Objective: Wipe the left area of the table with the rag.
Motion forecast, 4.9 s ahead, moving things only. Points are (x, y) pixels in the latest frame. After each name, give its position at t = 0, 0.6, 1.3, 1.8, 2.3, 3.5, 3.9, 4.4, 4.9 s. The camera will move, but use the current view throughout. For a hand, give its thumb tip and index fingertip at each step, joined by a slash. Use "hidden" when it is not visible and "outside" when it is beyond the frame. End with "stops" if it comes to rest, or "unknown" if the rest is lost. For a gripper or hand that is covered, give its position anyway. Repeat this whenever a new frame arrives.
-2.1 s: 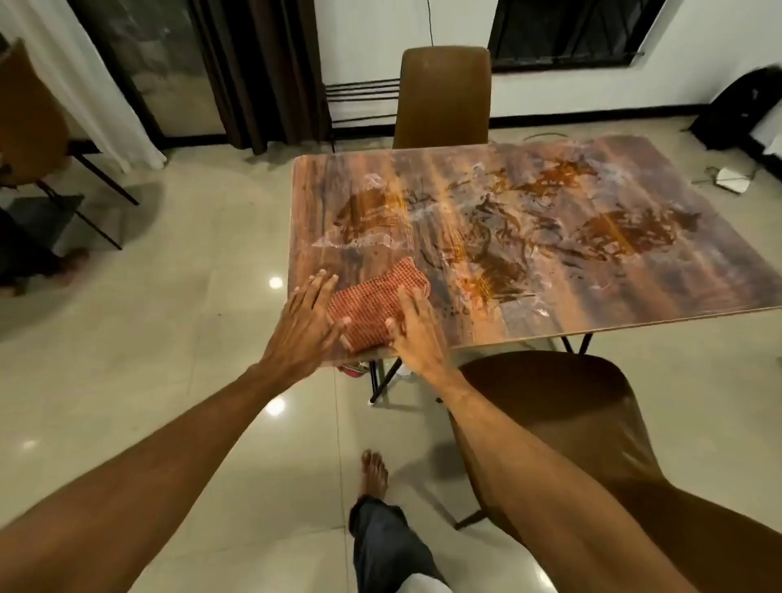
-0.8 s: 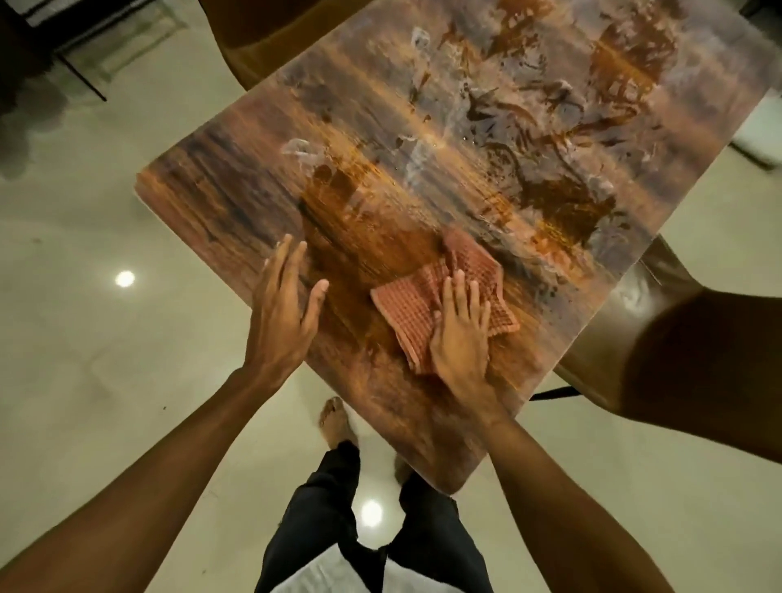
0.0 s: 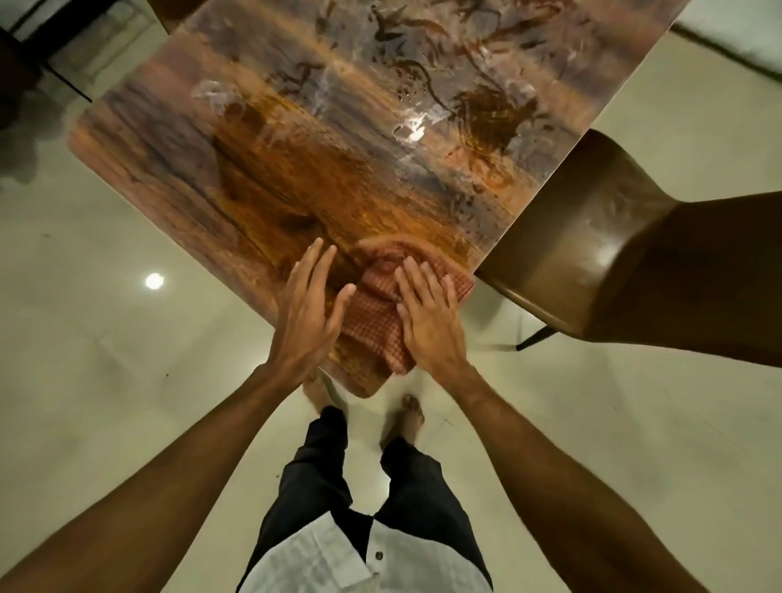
red checkered rag: (403, 300) (282, 248) (124, 131) (158, 95) (254, 80) (448, 172) (347, 86) (203, 22) (110, 122)
left hand: (351, 284)/(333, 250) (218, 218)/(201, 188) (30, 84)/(29, 71) (53, 62)/(53, 46) (136, 52)/(128, 29) (351, 129)/(347, 102) (210, 21)/outside outside (23, 7)/(29, 4)
right hand: (400, 306)/(402, 271) (254, 249)/(257, 214) (100, 148)/(94, 101) (133, 89)/(142, 63) (244, 67)/(258, 46) (442, 164)/(468, 144) (329, 66)/(353, 45) (175, 10)/outside (76, 111)/(89, 90)

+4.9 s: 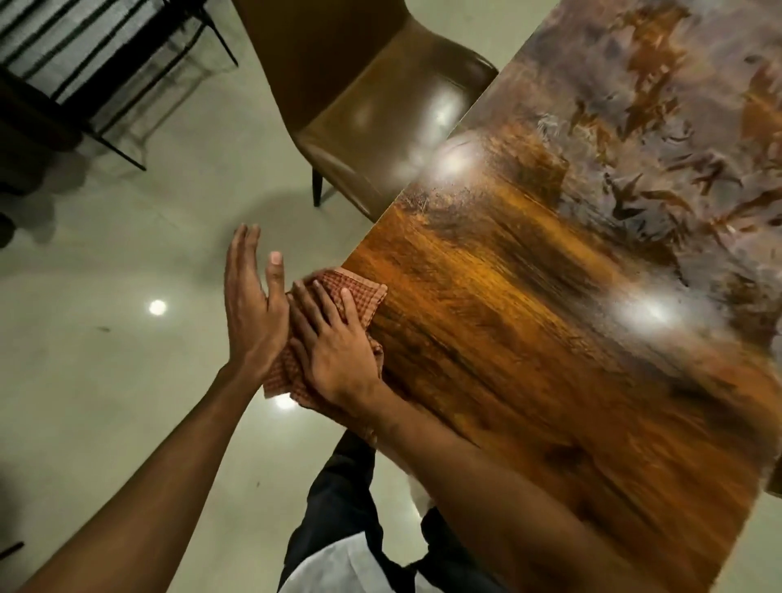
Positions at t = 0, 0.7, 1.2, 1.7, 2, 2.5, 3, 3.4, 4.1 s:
red checkered rag: (326, 339) (542, 493) (623, 502) (750, 359) (761, 388) (672, 541) (614, 574) (544, 525) (427, 449)
left hand: (273, 253)/(256, 228) (542, 478)/(510, 425) (582, 496)/(546, 440) (685, 437)/(639, 395) (779, 424)/(725, 383) (713, 577)/(647, 531) outside outside (423, 555)/(380, 533)
right hand: (293, 336)/(294, 297) (523, 523)/(518, 471) (617, 503)/(615, 457) (758, 346)/(753, 308) (771, 400)/(745, 357) (671, 588)/(644, 544) outside/(571, 562) (541, 554)/(498, 525) (411, 469)/(376, 439)

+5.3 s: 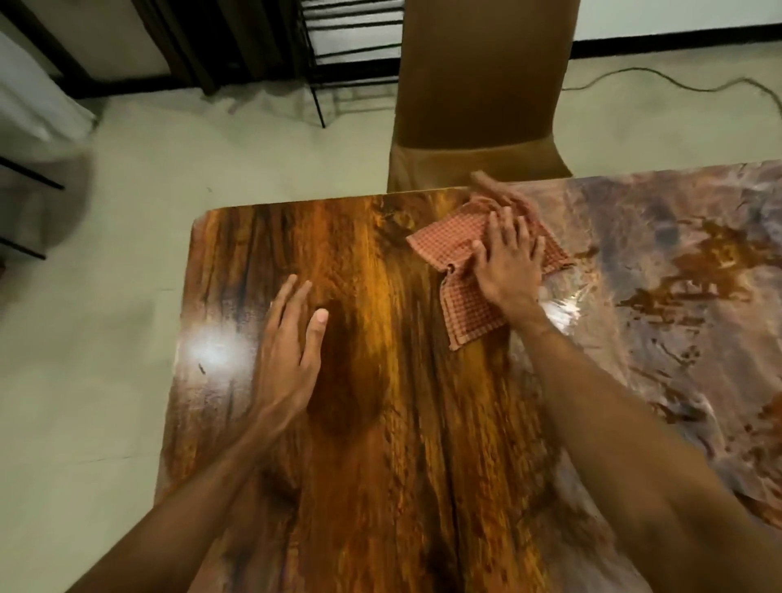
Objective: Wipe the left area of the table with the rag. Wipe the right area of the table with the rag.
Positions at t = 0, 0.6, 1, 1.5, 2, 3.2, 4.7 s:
red checkered rag: (486, 259) (236, 254) (207, 380) outside outside outside (626, 465)
left hand: (318, 309)/(307, 280) (113, 318)/(114, 291) (48, 406)/(55, 374) outside/(127, 580) outside outside outside
right hand: (478, 242)/(496, 216) (203, 239)/(205, 211) (172, 393)/(176, 352) outside outside outside (621, 465)/(585, 420)

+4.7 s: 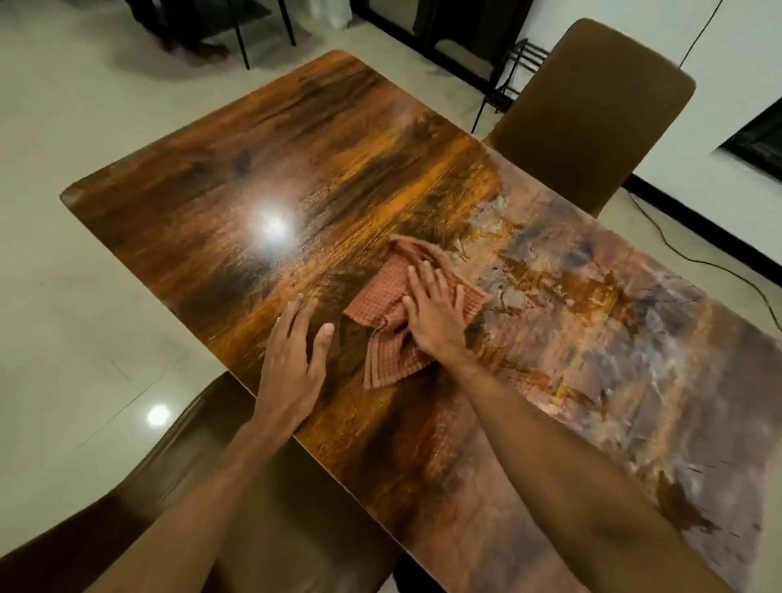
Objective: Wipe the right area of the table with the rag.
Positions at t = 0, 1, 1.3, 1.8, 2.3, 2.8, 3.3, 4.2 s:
red checkered rag: (412, 308) (456, 184) (531, 211) (582, 245) (491, 298) (363, 403) (446, 489) (449, 467)
left hand: (327, 326)/(311, 297) (438, 194)/(421, 178) (466, 202)/(451, 183) (490, 219)/(476, 201) (425, 293)/(407, 271) (322, 391)/(308, 362) (390, 470)/(366, 430) outside/(407, 565)
right hand: (407, 295)/(414, 265) (447, 168)/(447, 150) (530, 197)/(538, 181) (578, 235)/(591, 219) (472, 302)/(474, 276) (341, 413)/(333, 374) (424, 517)/(410, 469) (436, 498)/(400, 469)

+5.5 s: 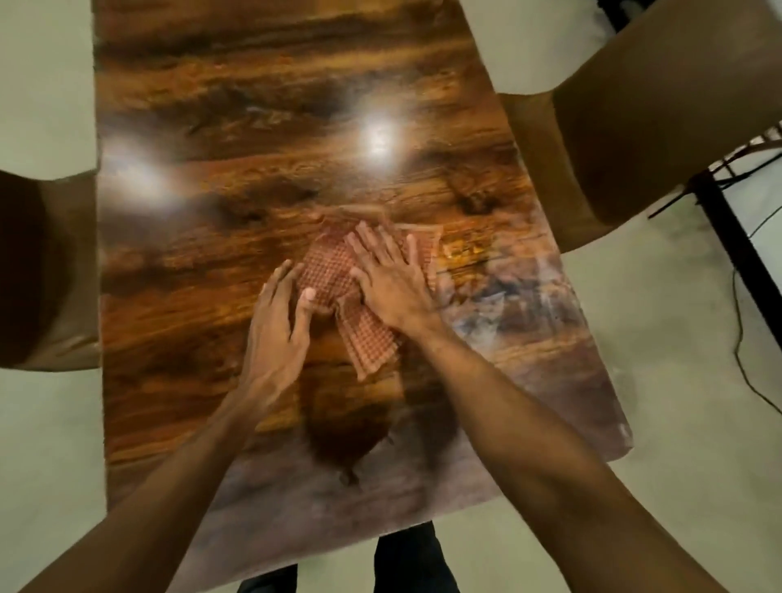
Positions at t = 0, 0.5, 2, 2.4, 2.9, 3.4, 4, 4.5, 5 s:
red checkered rag: (367, 284) (509, 233) (202, 533) (342, 486) (583, 397) (526, 359) (434, 416) (434, 236) (481, 139)
left hand: (306, 289)/(299, 267) (440, 243)/(426, 220) outside/(34, 554) (231, 540)/(221, 487) (521, 433)/(487, 389) (463, 423)/(430, 385) (352, 436)/(327, 399) (411, 293)/(380, 274) (508, 172)/(477, 159)
right hand: (353, 271)/(350, 235) (515, 235)/(520, 203) (191, 581)/(179, 527) (336, 522)/(329, 469) (576, 418)/(581, 375) (499, 360)/(500, 316) (421, 429)/(400, 388) (430, 234)/(412, 203) (483, 128)/(466, 106)

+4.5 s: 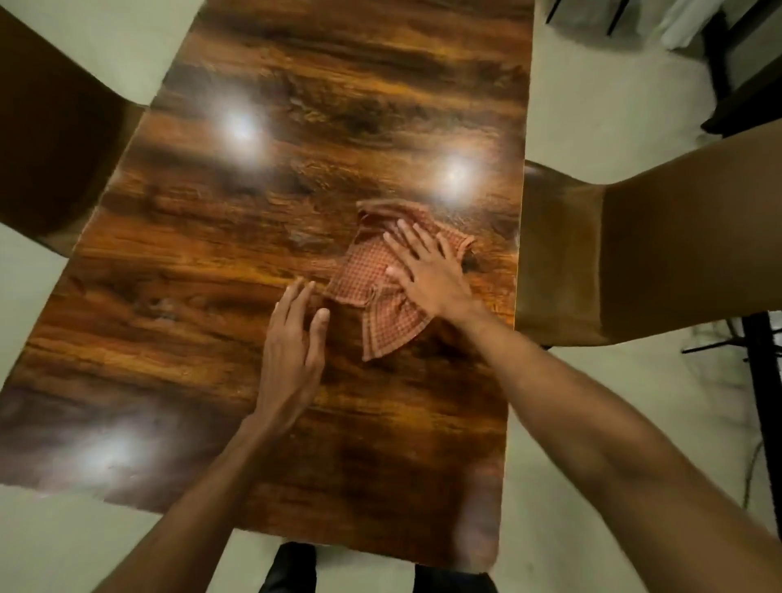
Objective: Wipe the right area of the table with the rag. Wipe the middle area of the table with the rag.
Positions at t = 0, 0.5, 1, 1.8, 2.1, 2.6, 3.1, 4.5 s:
red checkered rag: (396, 271) (489, 201) (480, 320) (400, 486) (224, 436) (44, 392) (82, 305) (190, 165)
left hand: (320, 309)/(311, 282) (474, 237)/(456, 215) (441, 310)/(420, 285) (190, 484)/(198, 427) (74, 443)/(89, 403) outside outside (120, 87)/(157, 89)
right hand: (390, 267)/(389, 233) (492, 191)/(486, 165) (475, 330)/(471, 295) (358, 507)/(389, 459) (158, 479)/(177, 425) outside (44, 295)/(64, 260) (157, 141)/(192, 130)

